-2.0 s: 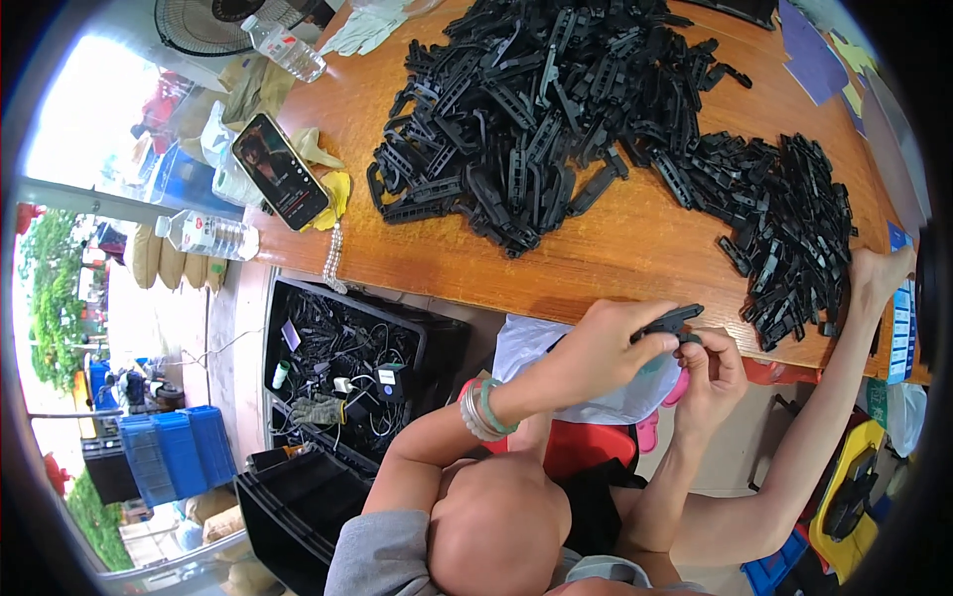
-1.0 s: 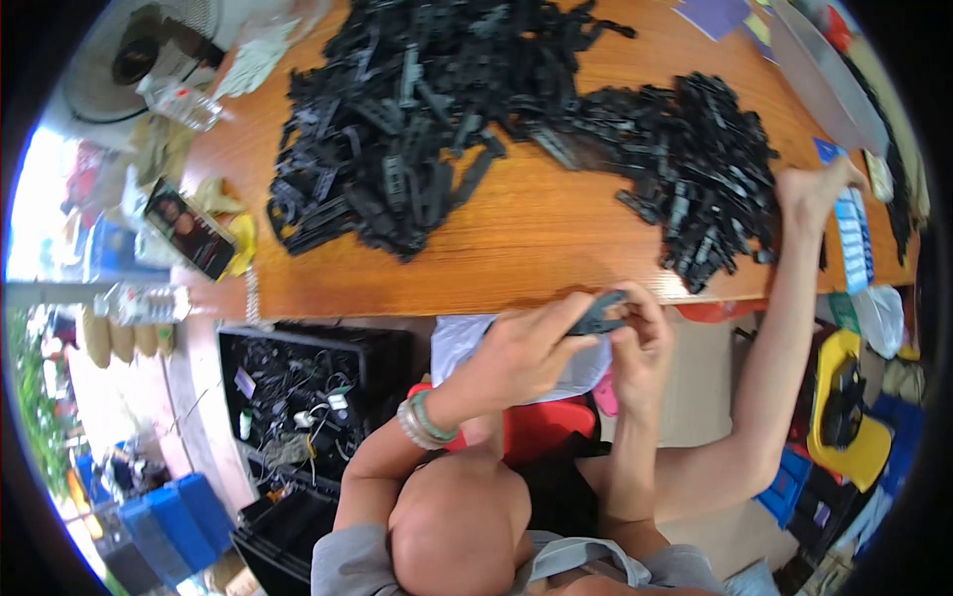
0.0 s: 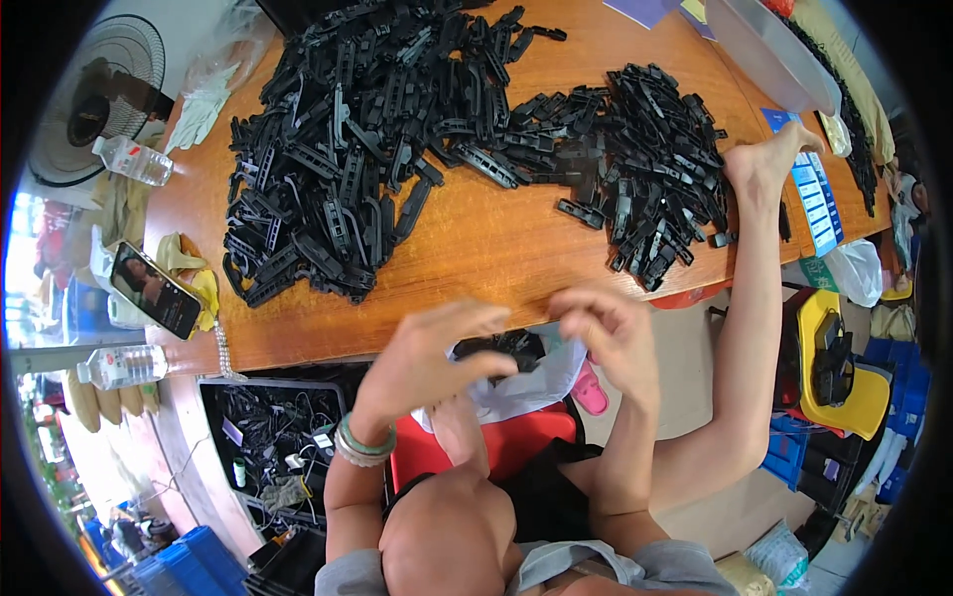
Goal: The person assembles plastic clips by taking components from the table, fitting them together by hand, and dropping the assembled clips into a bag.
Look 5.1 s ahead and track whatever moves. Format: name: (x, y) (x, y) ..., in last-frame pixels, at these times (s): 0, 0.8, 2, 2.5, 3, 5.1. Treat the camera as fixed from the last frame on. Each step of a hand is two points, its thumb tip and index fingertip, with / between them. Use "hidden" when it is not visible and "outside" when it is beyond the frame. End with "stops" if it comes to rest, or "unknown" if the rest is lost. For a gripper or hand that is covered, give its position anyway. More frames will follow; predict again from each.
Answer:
long black clip body: hidden hidden (552, 291) (544, 319) (545, 341) hidden
short black clip lever: hidden hidden (571, 317) (562, 334) (559, 355) hidden
long black clip body: hidden hidden (446, 258) (446, 258) (446, 258) (513, 321)
short black clip lever: hidden hidden hidden (544, 274) (544, 274) (538, 330)
left hand: (495, 341)/(502, 308) (458, 210)/(471, 167) (537, 304)/(543, 284) (546, 354)/(541, 314) (538, 374)/(534, 334) (525, 344)/(530, 307)
right hand: (555, 321)/(551, 304) (515, 193)/(516, 166) (578, 324)/(568, 305) (564, 335)/(567, 320) (552, 360)/(555, 317) (554, 335)/(554, 315)

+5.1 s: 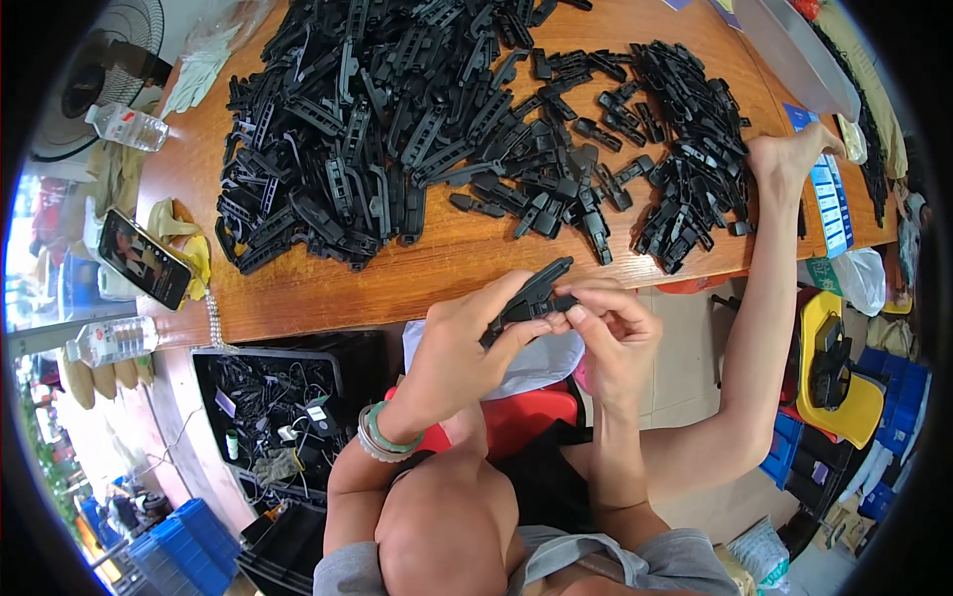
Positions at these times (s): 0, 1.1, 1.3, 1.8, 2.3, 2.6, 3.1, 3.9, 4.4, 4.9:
long black clip body: (529, 294) (558, 317) (561, 306) hidden hidden hidden hidden hidden hidden hidden
short black clip lever: (554, 305) (572, 321) (573, 316) hidden hidden hidden hidden hidden hidden hidden
long black clip body: hidden hidden hidden hidden (474, 213) (517, 280) (530, 276) (563, 312) (558, 311) hidden
short black clip lever: (597, 237) (597, 237) (597, 237) (597, 237) (614, 234) (553, 305) (539, 300) (572, 320) (575, 316) hidden
left hand: (540, 319)/(546, 280) (554, 349)/(552, 311) (551, 337)/(552, 298) (460, 180)/(461, 170) (466, 229)/(464, 217) (509, 291)/(508, 268) (509, 285)/(522, 269) (551, 345)/(551, 296) (558, 347)/(546, 303) (472, 286)/(469, 268)
right hand: (570, 311)/(572, 290) (567, 318)/(573, 288) (569, 311)/(575, 282) (584, 267)/(595, 258) (600, 256)/(621, 237) (550, 311)/(549, 290) (553, 312)/(547, 288) (550, 330)/(568, 286) (562, 323)/(565, 290) (534, 321)/(535, 300)

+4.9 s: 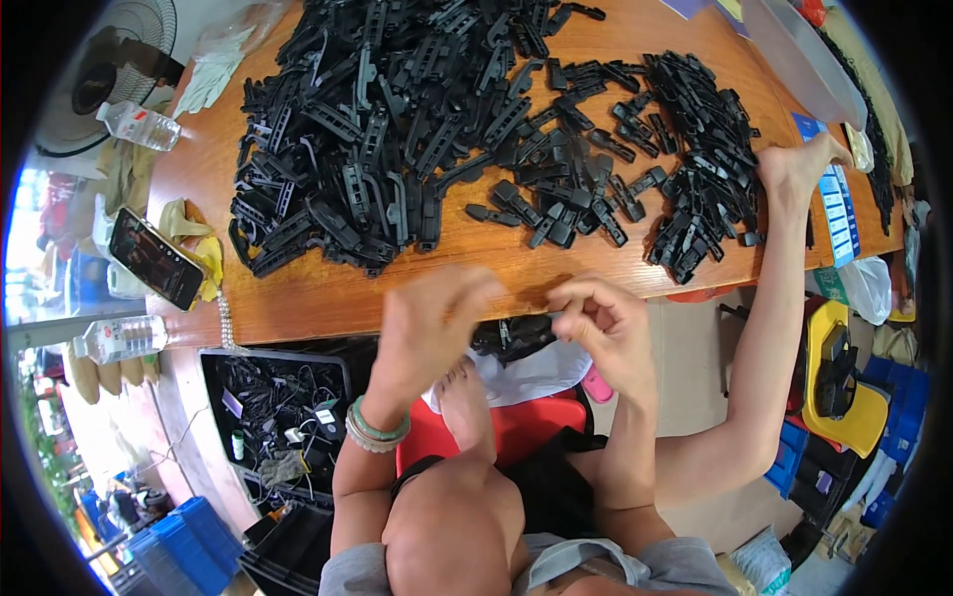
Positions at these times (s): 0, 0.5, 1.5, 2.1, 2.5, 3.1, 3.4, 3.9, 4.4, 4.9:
long black clip body: (427, 218) (464, 239) (544, 289) (556, 304) (553, 310) (559, 326) (555, 326) hidden hidden hidden
short black clip lever: (517, 203) (501, 196) (561, 308) (572, 322) (569, 326) (574, 337) (568, 333) hidden hidden hidden
long black clip body: hidden hidden (470, 180) (470, 180) (470, 180) (470, 180) (470, 180) (475, 175) (454, 183) (517, 272)
short black clip lever: hidden hidden hidden hidden hidden hidden hidden hidden (531, 211) (553, 278)
left hand: (487, 295)/(485, 277) (442, 216)/(424, 211) (525, 292)/(541, 280) (549, 338)/(549, 288) (549, 345)/(549, 290) (545, 356)/(556, 308) (545, 354)/(556, 310) (466, 192)/(463, 178) (450, 205)/(442, 214) (522, 288)/(528, 256)
right hand: (547, 330)/(549, 310) (506, 229)/(508, 211) (561, 320)/(560, 295) (571, 327)/(574, 305) (564, 334)/(580, 294) (558, 344)/(573, 303) (561, 337)/(570, 306) (526, 251)/(530, 242) (537, 226)/(539, 212) (556, 290)/(555, 259)

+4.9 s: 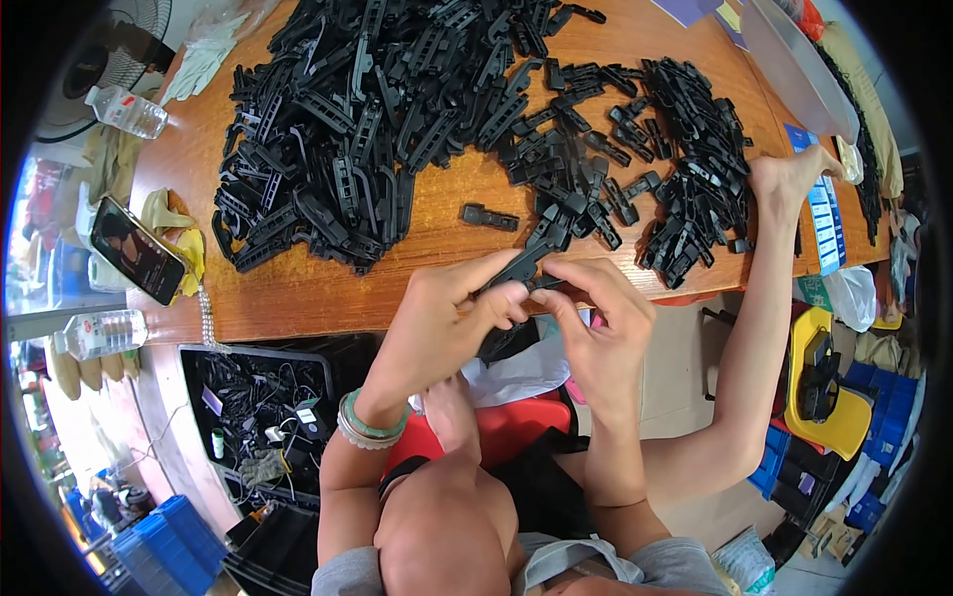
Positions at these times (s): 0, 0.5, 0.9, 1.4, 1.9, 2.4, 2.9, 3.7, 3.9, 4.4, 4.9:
long black clip body: (511, 273) (541, 303) (544, 308) (545, 312) hidden hidden hidden hidden hidden hidden hidden
short black clip lever: (546, 280) (559, 316) (564, 315) (558, 318) hidden hidden hidden hidden hidden hidden hidden
long black clip body: hidden hidden hidden hidden hidden (422, 195) (480, 230) (542, 311) stops
short black clip lever: hidden hidden hidden hidden hidden (513, 201) (546, 276) (560, 322) stops
left hand: (515, 289)/(521, 257) (533, 332)/(537, 283) (538, 334)/(542, 289) (542, 340)/(546, 296) (398, 253)/(396, 246) (417, 216)/(406, 219) (468, 238)/(467, 228) (538, 339)/(549, 288) stops
right hand: (548, 292)/(548, 261) (538, 327)/(556, 268) (544, 329)/(560, 282) (555, 324)/(562, 289) (537, 285)/(537, 273) (524, 215)/(528, 197) (566, 285)/(570, 275) (554, 329)/(563, 278) (556, 328)/(565, 286) (556, 319)/(562, 290) (555, 320)/(564, 289)

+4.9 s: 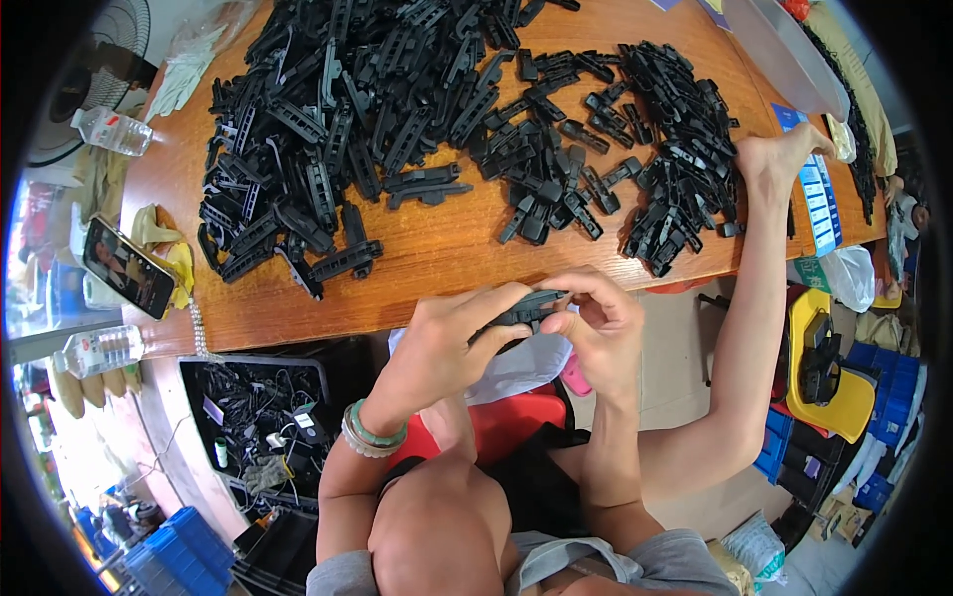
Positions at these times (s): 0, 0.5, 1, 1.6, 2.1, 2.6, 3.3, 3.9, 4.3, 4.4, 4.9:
long black clip body: (429, 192) (440, 189) (439, 208) (521, 285) (538, 304) (529, 309) hidden hidden hidden hidden hidden
short black clip lever: hidden (567, 210) (586, 223) (542, 295) (551, 315) (542, 312) hidden hidden hidden hidden hidden
long black clip body: (421, 177) (421, 177) (421, 177) (421, 177) (421, 177) (421, 177) (439, 199) (494, 245) (504, 255) (506, 257) (517, 264)
short black clip lever: hidden hidden hidden hidden hidden hidden (520, 220) (558, 249) (526, 284) (529, 284) (539, 283)
left hand: (522, 335)/(528, 288) (432, 201)/(426, 194) (433, 225)/(427, 213) (530, 319)/(525, 270) (529, 338)/(525, 287) (535, 338)/(526, 288) (427, 216)/(427, 201) (477, 235)/(477, 244) (486, 247)/(497, 254) (489, 252)/(499, 258) (516, 288)/(524, 266)
right hand: (538, 315)/(544, 283) (551, 201)/(552, 188) (576, 233)/(584, 198) (543, 294)/(546, 278) (539, 318)/(550, 270) (543, 301)/(545, 267) (530, 234)/(522, 210) (559, 256)/(562, 231) (530, 297)/(525, 261) (527, 299)/(519, 263) (538, 287)/(533, 271)

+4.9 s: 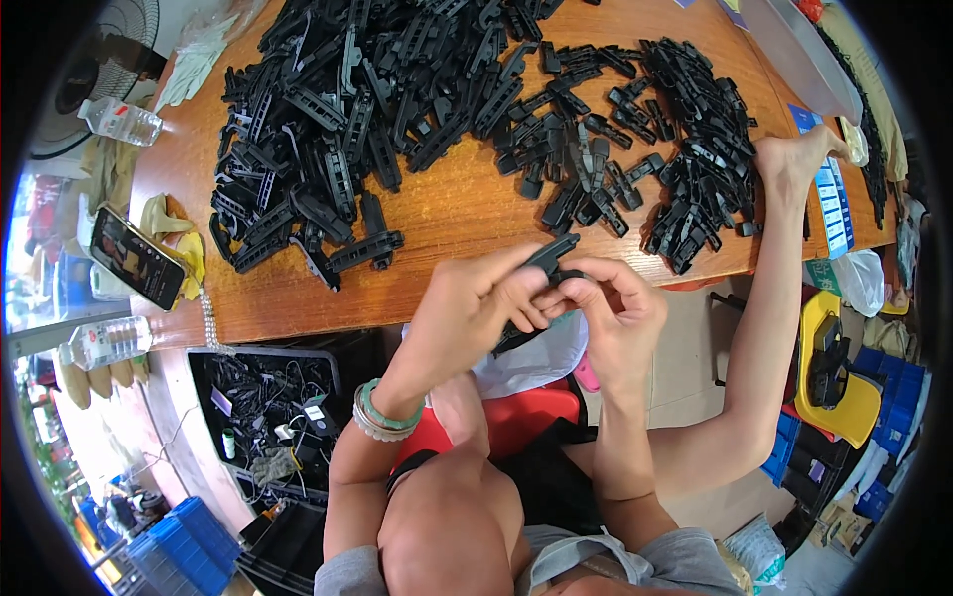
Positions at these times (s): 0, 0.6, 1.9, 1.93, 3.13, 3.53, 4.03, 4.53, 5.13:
long black clip body: (543, 258) (554, 286) hidden hidden hidden hidden hidden hidden hidden
short black clip lever: (563, 277) (568, 300) hidden hidden hidden hidden hidden hidden hidden
long black clip body: (365, 249) (365, 249) (365, 249) (365, 249) (523, 272) (559, 273) (578, 286) (550, 287) hidden
short black clip lever: hidden hidden hidden hidden (546, 287) (586, 281) (593, 296) (562, 295) hidden
left hand: (540, 281)/(548, 260) (551, 321)/(548, 268) (423, 281)/(413, 245) (389, 266)/(377, 235) (528, 299)/(528, 252) (558, 303)/(552, 254) (570, 325)/(567, 274) (540, 315)/(552, 275) (488, 264)/(487, 229)
right hand: (561, 281)/(557, 265) (561, 297)/(573, 244) (564, 306)/(566, 282) (571, 299)/(572, 278) (542, 298)/(550, 273) (581, 292)/(583, 267) (586, 296)/(591, 249) (561, 301)/(564, 264) (555, 300)/(548, 280)

